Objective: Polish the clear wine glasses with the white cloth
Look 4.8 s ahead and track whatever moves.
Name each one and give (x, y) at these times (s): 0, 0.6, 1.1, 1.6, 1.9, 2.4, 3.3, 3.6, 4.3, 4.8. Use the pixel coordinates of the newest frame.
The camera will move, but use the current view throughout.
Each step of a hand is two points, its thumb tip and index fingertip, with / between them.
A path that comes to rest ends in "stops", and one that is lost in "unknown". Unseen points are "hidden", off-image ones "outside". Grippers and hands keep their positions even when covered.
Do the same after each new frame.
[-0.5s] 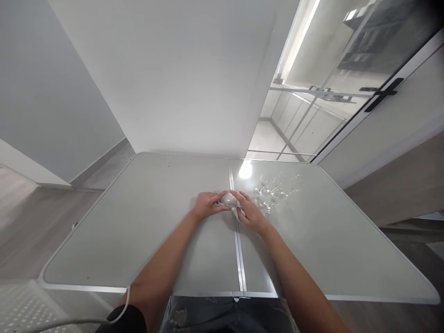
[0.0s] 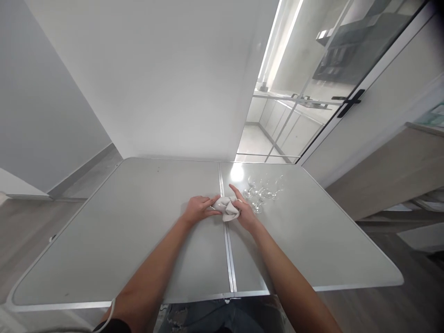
right hand: (232, 204)/(230, 187) (235, 202)/(234, 183) (233, 210)/(224, 189) (237, 204)/(237, 181) (233, 211)/(225, 186) (232, 210)/(228, 184) (234, 211)/(224, 191) stops

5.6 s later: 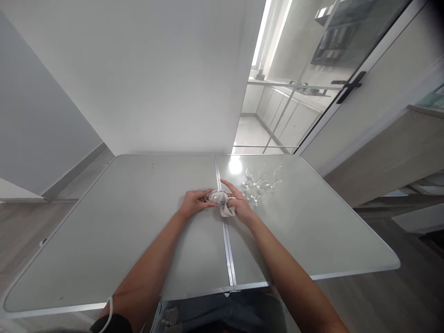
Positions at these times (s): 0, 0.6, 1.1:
clear wine glass: (216, 198) (215, 195) (215, 188)
left hand: (217, 206)/(214, 191) (214, 201)/(210, 189) (210, 193)/(208, 197)
right hand: (230, 206)/(221, 182) (234, 199)/(228, 187) (230, 189)/(223, 184)

